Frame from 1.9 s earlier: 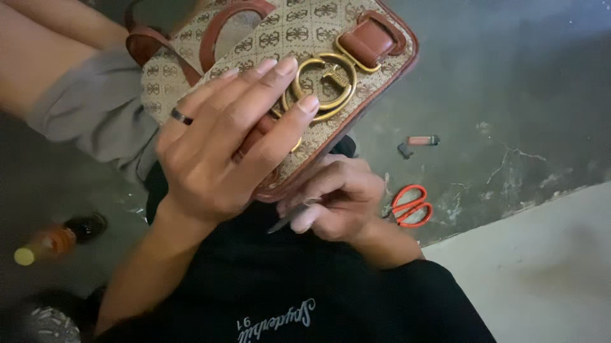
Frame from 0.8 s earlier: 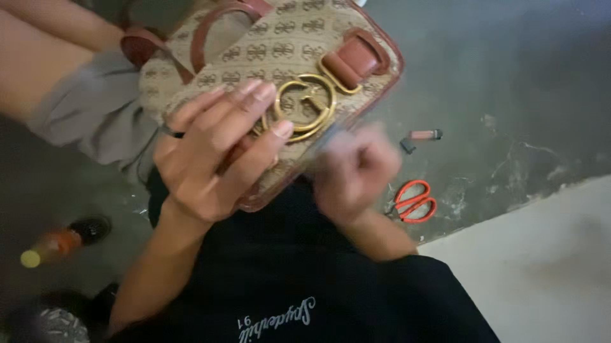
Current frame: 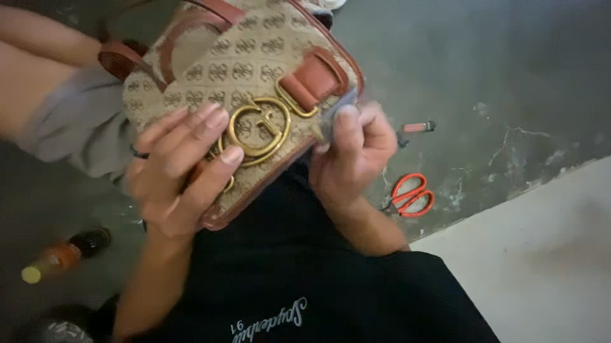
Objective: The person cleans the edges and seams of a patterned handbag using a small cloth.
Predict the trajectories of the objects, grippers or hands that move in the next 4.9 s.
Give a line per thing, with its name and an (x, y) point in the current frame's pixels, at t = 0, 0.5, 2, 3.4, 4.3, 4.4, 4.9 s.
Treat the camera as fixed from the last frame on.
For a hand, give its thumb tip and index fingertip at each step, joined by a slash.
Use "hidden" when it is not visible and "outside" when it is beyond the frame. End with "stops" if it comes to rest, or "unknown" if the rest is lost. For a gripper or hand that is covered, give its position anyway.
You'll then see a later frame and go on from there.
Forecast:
beige patterned handbag with brown trim: (239, 95) (243, 100) (195, 94) (171, 104) (153, 99) (169, 95) (176, 98)
small folded gray cloth: (336, 112) (432, 66) (277, 212) (288, 199) (270, 210) (266, 208) (259, 141)
left hand: (223, 166)/(235, 150) (205, 172)/(225, 159) (199, 109)/(256, 84) (140, 114)/(173, 93) (145, 147)/(141, 91) (160, 143)/(167, 90) (185, 125)/(208, 99)
right hand: (347, 112)/(344, 140) (451, 74)/(408, 69) (277, 210)/(289, 214) (287, 198)/(295, 198) (270, 210)/(282, 206) (265, 207)/(278, 208) (265, 145)/(276, 145)

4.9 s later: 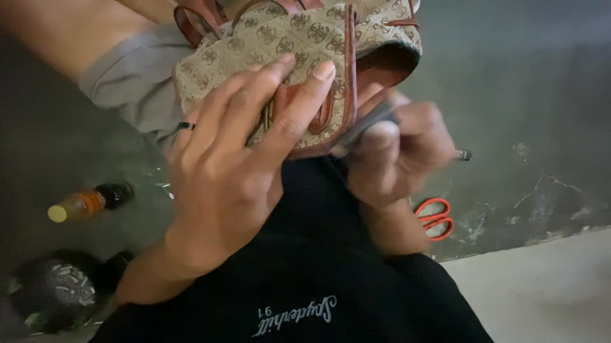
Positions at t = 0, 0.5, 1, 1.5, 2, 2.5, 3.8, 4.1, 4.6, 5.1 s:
beige patterned handbag with brown trim: (291, 67) (293, 66) (292, 63) (291, 65) (296, 64) (300, 65) (300, 65) (297, 69) (302, 64) (308, 65)
small folded gray cloth: (365, 127) (327, 143) (354, 114) (357, 113) (334, 145) (337, 147) (371, 98) (351, 134) (366, 114) (424, 85)
left hand: (287, 96)/(327, 73) (267, 102)/(329, 71) (290, 101)/(327, 65) (275, 99)/(319, 76) (275, 107)/(326, 80) (271, 106)/(330, 82) (264, 107)/(329, 72) (275, 111)/(327, 89) (258, 122)/(330, 81) (302, 102)/(342, 80)
right hand: (380, 132)/(374, 135) (339, 149)/(343, 156) (375, 114)/(370, 138) (381, 107)/(375, 142) (358, 142)/(361, 136) (356, 148)/(345, 151) (388, 102)/(369, 119) (372, 138)/(342, 147) (385, 115)/(357, 119) (439, 90)/(404, 111)

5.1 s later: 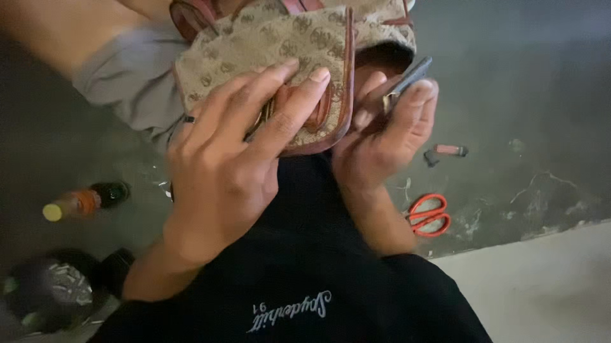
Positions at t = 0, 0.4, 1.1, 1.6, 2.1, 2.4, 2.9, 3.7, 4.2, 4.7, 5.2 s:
beige patterned handbag with brown trim: (288, 65) (282, 73) (283, 74) (283, 79) (284, 75) (283, 73) (282, 76) (279, 80) (284, 85) (292, 89) (291, 92)
small folded gray cloth: (406, 83) (364, 125) (355, 127) (342, 153) (355, 131) (358, 129) (343, 154) (412, 126) (337, 181) (342, 177) (343, 178)
left hand: (284, 102)/(323, 80) (304, 111)/(334, 90) (288, 111)/(333, 89) (299, 115)/(334, 97) (294, 102)/(334, 87) (289, 103)/(334, 88) (282, 110)/(332, 92) (300, 116)/(336, 100) (322, 111)/(344, 100) (321, 95)/(356, 88) (321, 92)/(356, 88)
right hand: (420, 87)/(387, 109) (382, 115)/(377, 145) (369, 124)/(371, 160) (355, 149)/(356, 174) (375, 125)/(384, 164) (376, 128)/(380, 163) (354, 154)/(357, 172) (434, 120)/(418, 147) (340, 174)/(351, 188) (346, 176)/(360, 184) (349, 175)/(364, 182)

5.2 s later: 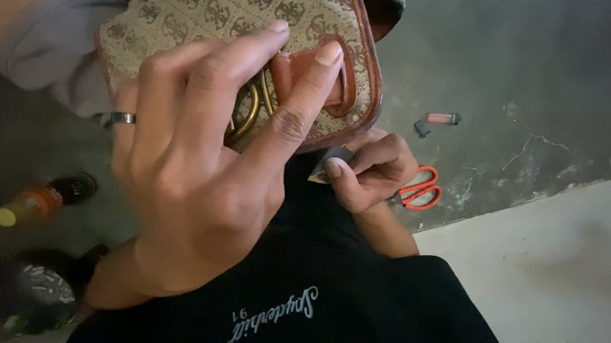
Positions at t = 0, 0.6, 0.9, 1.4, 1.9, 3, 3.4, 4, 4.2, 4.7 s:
beige patterned handbag with brown trim: (246, 55) (250, 59) (247, 51) (241, 58) (243, 52) (228, 37) (222, 42) (217, 54) (215, 44) (205, 49)
small folded gray cloth: (327, 163) (380, 138) (394, 103) (394, 113) (413, 91) (367, 120) (354, 130) (336, 153) (343, 142) (387, 112)
left hand: (288, 54)/(337, 46) (321, 67)/(354, 48) (289, 71)/(337, 38) (280, 90)/(323, 56) (349, 55)/(344, 34) (334, 47)/(347, 15) (320, 45)/(342, 22) (314, 49)/(338, 31) (318, 51)/(342, 45) (312, 43)/(334, 44)
right hand: (335, 159)/(352, 166) (390, 146)/(402, 127) (410, 108)/(379, 132) (406, 122)/(375, 131) (425, 104)/(387, 111) (373, 134)/(363, 139) (387, 125)/(360, 135) (386, 127)/(353, 112) (357, 146)/(342, 148) (380, 114)/(374, 99)

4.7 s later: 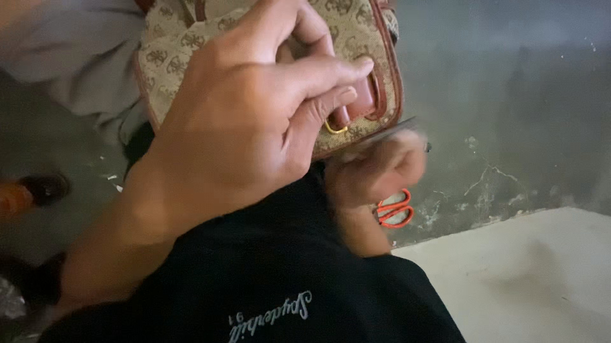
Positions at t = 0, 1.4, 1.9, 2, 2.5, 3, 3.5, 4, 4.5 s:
beige patterned handbag with brown trim: (269, 71) (317, 47) (317, 49) (317, 50) (321, 48) (314, 50) (297, 50) (279, 61) (264, 70)
small folded gray cloth: (380, 136) (339, 147) (356, 148) (355, 151) (300, 203) (314, 189) (337, 170) (351, 168) (407, 104)
left hand: (357, 77)/(369, 79) (327, 54)/(339, 15) (219, 79)/(219, 53) (217, 88)/(216, 61) (219, 104)/(215, 71) (233, 94)/(227, 52) (239, 95)/(233, 43) (237, 103)/(231, 44) (252, 119)/(246, 42)
right hand: (374, 138)/(370, 124) (349, 141)/(342, 159) (360, 154)/(347, 154) (360, 155)/(354, 159) (316, 208)/(321, 198) (321, 197)/(331, 187) (341, 185)/(356, 173) (358, 179)/(364, 168) (392, 107)/(387, 125)

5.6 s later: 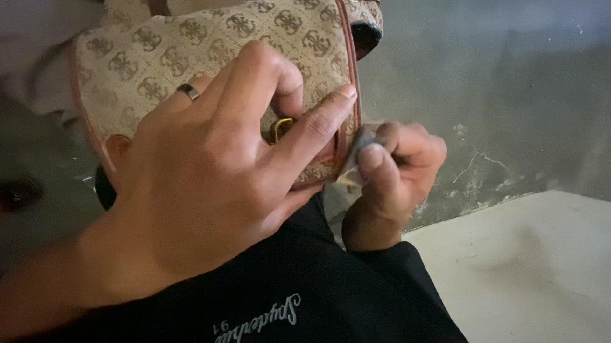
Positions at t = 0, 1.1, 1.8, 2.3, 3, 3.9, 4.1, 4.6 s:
beige patterned handbag with brown trim: (224, 91) (220, 91) (224, 87) (222, 92) (236, 80) (227, 106) (214, 114) (211, 110)
small folded gray cloth: (356, 157) (385, 156) (429, 117) (364, 160) (383, 149) (391, 106) (382, 105) (379, 105)
left hand: (328, 145)/(339, 89) (310, 152)/(335, 86) (311, 161)/(330, 96) (300, 157)/(329, 97) (294, 163)/(308, 94) (278, 210)/(307, 142) (267, 211)/(306, 150) (293, 187)/(312, 126)
right hand: (367, 148)/(380, 174) (399, 146)/(390, 168) (441, 119)/(418, 148) (377, 151)/(378, 170) (406, 150)/(383, 158) (407, 102)/(389, 127) (396, 99)/(383, 125) (392, 102)/(376, 126)

